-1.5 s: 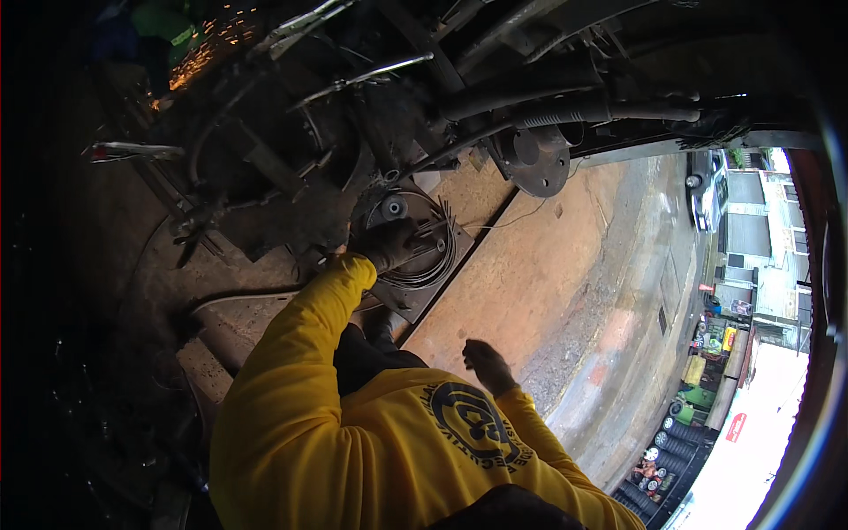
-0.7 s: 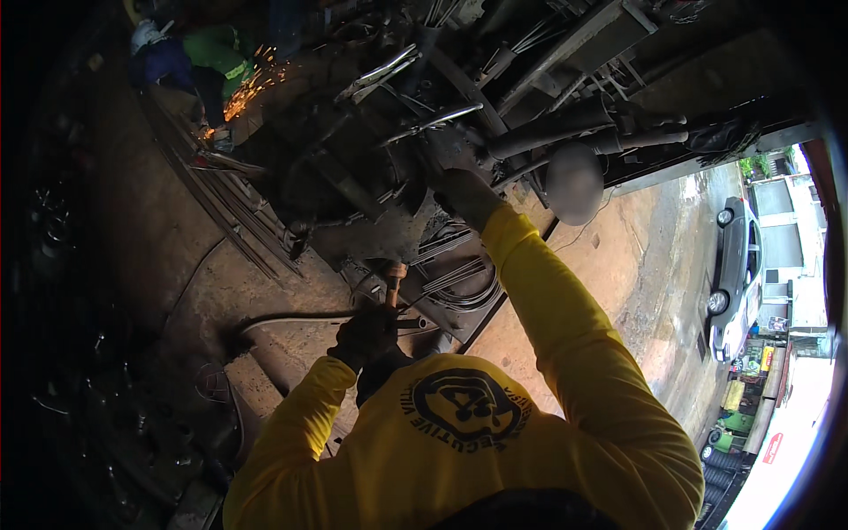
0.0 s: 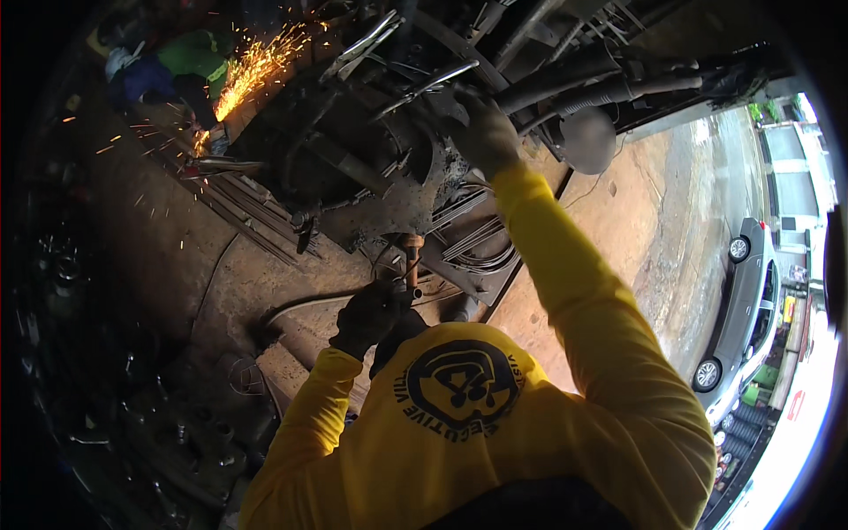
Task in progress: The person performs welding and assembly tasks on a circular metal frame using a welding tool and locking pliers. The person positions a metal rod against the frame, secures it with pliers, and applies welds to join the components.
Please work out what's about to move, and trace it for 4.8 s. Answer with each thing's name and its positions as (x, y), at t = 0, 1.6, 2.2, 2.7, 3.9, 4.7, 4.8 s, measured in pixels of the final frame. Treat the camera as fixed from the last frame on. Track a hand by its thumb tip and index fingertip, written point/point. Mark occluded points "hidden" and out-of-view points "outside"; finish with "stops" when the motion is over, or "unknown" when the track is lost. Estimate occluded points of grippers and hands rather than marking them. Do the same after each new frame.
curved thin steel rod: (375, 269) (467, 218) (464, 184) (458, 172) (456, 167) stops
short silver metal pipe: (450, 109) (510, 254) (498, 196) (490, 193) (493, 189) (523, 184) (524, 184)
left hand: (404, 291)/(398, 287) (494, 246)/(486, 243) (445, 242)/(454, 217) (456, 206)/(462, 182) (456, 208)/(465, 181) (466, 184)/(461, 155) (465, 188)/(462, 158)
right hand: (450, 122)/(465, 96) (492, 287)/(486, 281) (485, 220)/(490, 219) (479, 210)/(481, 214) (478, 203)/(478, 202) (493, 207)/(491, 208) (493, 207)/(492, 208)

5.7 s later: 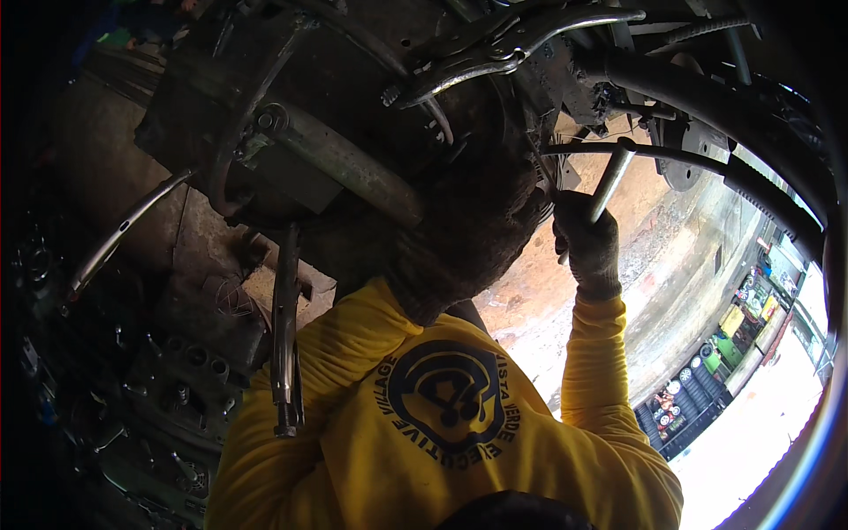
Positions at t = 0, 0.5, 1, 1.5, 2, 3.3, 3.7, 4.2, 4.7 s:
curved thin steel rod: (541, 164) (538, 166) (533, 167) (528, 168) (525, 169) (499, 152) (481, 149) (475, 149) (472, 152)
short silver metal pipe: (607, 184) (602, 183) (586, 173) (574, 175) (555, 233) (496, 225) (459, 224) (445, 222) (445, 221)
left hand: (538, 215)/(547, 171) (535, 214)/(543, 178) (529, 217)/(540, 189) (516, 166)/(534, 142) (489, 158)/(525, 132) (462, 112)/(495, 115) (459, 111)/(483, 122) (462, 113)/(481, 117) (465, 117)/(483, 128)
right hand: (558, 203)/(551, 197) (555, 205)/(548, 200) (547, 196)/(538, 192) (569, 216)/(549, 202) (567, 265)/(558, 248) (495, 265)/(477, 243) (444, 265)/(428, 244) (423, 260)/(409, 242) (425, 258)/(401, 248)

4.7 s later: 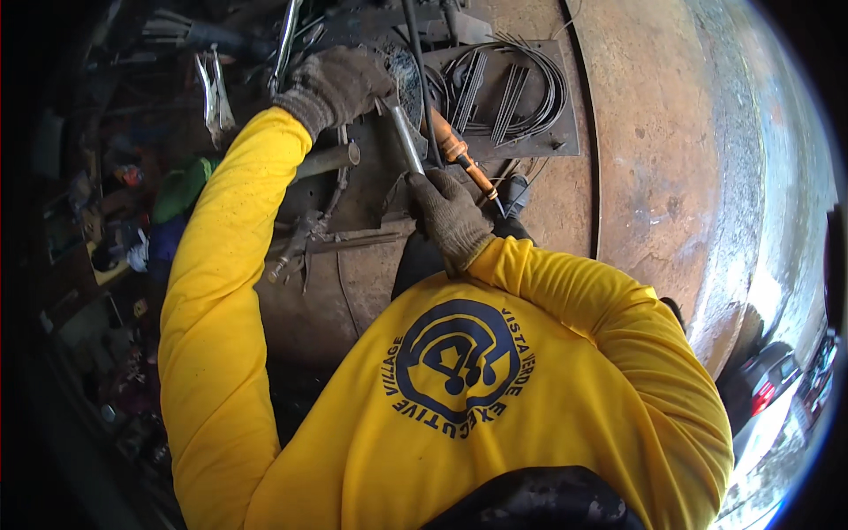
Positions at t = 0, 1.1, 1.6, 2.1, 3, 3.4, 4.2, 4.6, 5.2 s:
curved thin steel rod: (383, 102) hidden hidden hidden hidden hidden hidden hidden (422, 116)
short silver metal pipe: (409, 147) (410, 154) (407, 161) (402, 166) (402, 170) (396, 170) (386, 173) (393, 170) (465, 246)
left hand: (370, 93)/(387, 86) (387, 93)/(407, 85) (389, 94)/(410, 86) (392, 94)/(413, 89) (395, 91)/(417, 86) (397, 89)/(419, 87) (395, 88)/(418, 88) (395, 91)/(418, 88) (407, 97)/(424, 91)
right hand: (412, 177)/(409, 187) (419, 178)/(413, 182) (417, 180)/(416, 186) (405, 183)/(422, 179) (405, 183)/(429, 173) (399, 183)/(427, 171) (390, 182)/(421, 167) (401, 179)/(423, 168) (485, 258)/(481, 244)

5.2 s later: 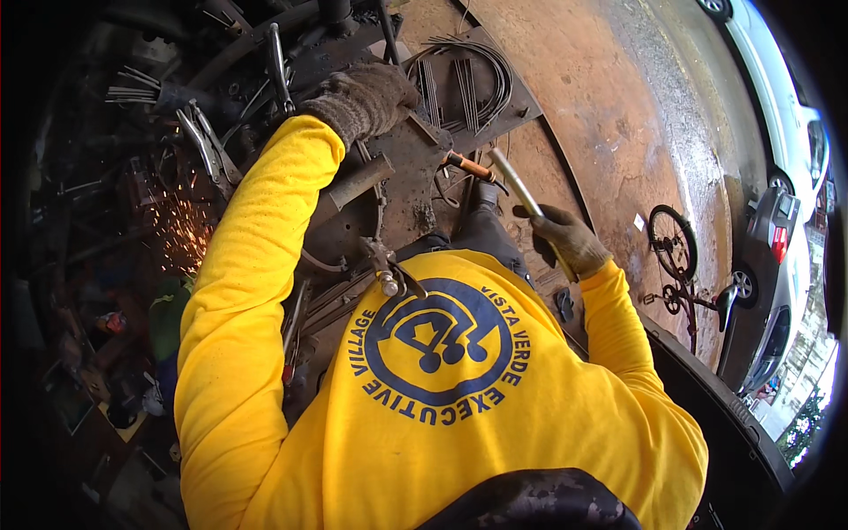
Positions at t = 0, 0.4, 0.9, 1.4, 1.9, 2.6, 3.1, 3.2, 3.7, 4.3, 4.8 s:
curved thin steel rod: (419, 122) (399, 131) (364, 147) (315, 175) (261, 281) (263, 292) (238, 356) (243, 369) (233, 377) (278, 256) (301, 205)
short silver metal pipe: (527, 201) (554, 162) (489, 95) (477, 84) (447, 112) (447, 112) (447, 112) (447, 112) (447, 112) hidden hidden
left hand: (399, 109)/(410, 99) (403, 113)/(410, 112) (424, 89)/(438, 75) (274, 124)/(237, 111) (225, 269)/(201, 259) (303, 317)/(243, 283) (209, 359)/(177, 343) (215, 375)/(183, 358) (203, 387)/(174, 372) (257, 234)/(231, 174) (290, 211)/(258, 175)
right hand: (532, 218)/(518, 213) (545, 167)/(533, 167) (489, 118)/(488, 104) (485, 106)/(487, 85) (505, 160)/(500, 143) (538, 216)/(542, 202) (548, 244)/(547, 233) (551, 261)/(552, 251) (538, 286)/(540, 275) (367, 294)/(365, 260) (358, 264)/(358, 250)

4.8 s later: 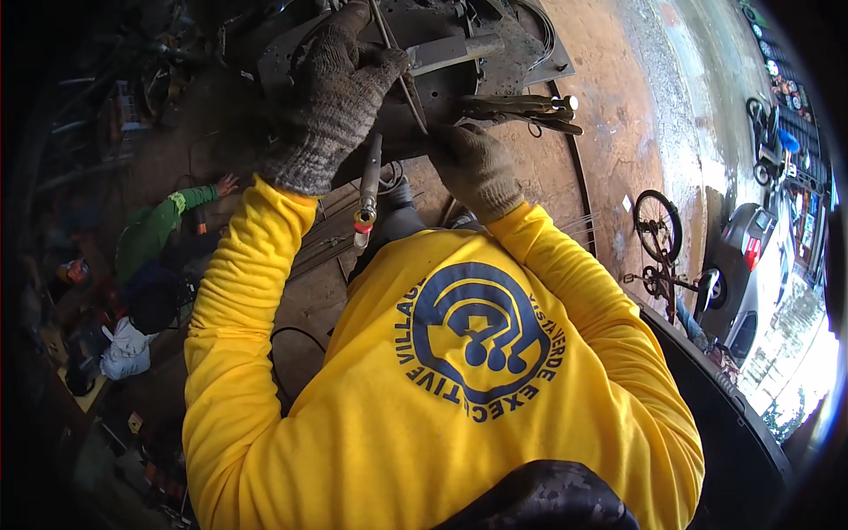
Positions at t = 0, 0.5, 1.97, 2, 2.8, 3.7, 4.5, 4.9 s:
curved thin steel rod: (395, 60) (394, 61) (375, 27) (375, 25) (413, 121) (415, 118) (421, 121) (420, 123)
left hand: (392, 54)/(366, 9) (397, 57)/(368, 5) (384, 103)/(422, 85) (382, 103)/(423, 83) (369, 101)/(401, 70) (378, 97)/(421, 81) (383, 97)/(434, 87) (382, 93)/(433, 84)
right hand: (430, 146)/(429, 133) (427, 149)/(432, 144) (427, 148)/(430, 140) (427, 148)/(430, 140) (454, 169)/(460, 149) (419, 145)/(424, 139) (463, 168)/(473, 150) (456, 167)/(464, 150)

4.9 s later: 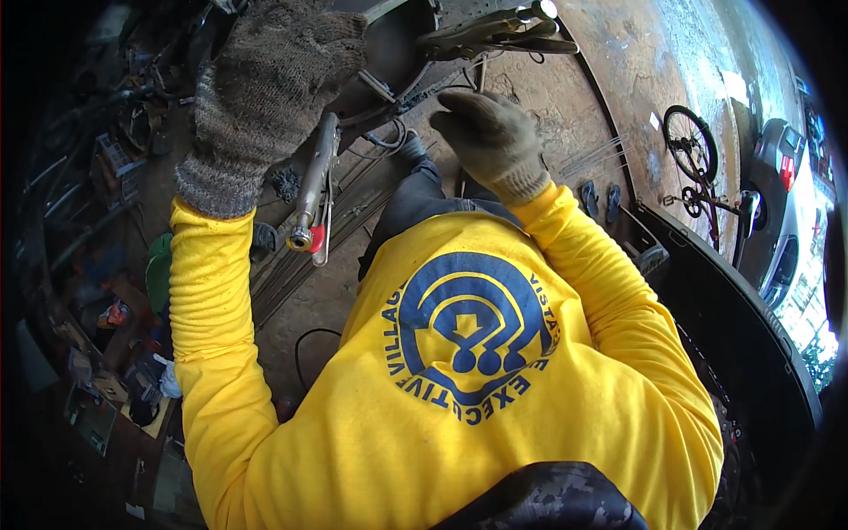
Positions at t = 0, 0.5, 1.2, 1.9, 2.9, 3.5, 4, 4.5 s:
left hand: (316, 67)/(372, 36) (314, 68)/(374, 40) (312, 70)/(360, 45) (347, 59)/(357, 47) (360, 55)/(367, 32) (275, 85)/(301, 60) (354, 58)/(364, 43) (363, 59)/(367, 53)
right hand: (437, 121)/(442, 99) (395, 108)/(394, 98) (385, 110)/(382, 100) (412, 123)/(423, 98) (380, 110)/(389, 95) (436, 122)/(452, 93) (443, 135)/(453, 107) (381, 110)/(394, 90)

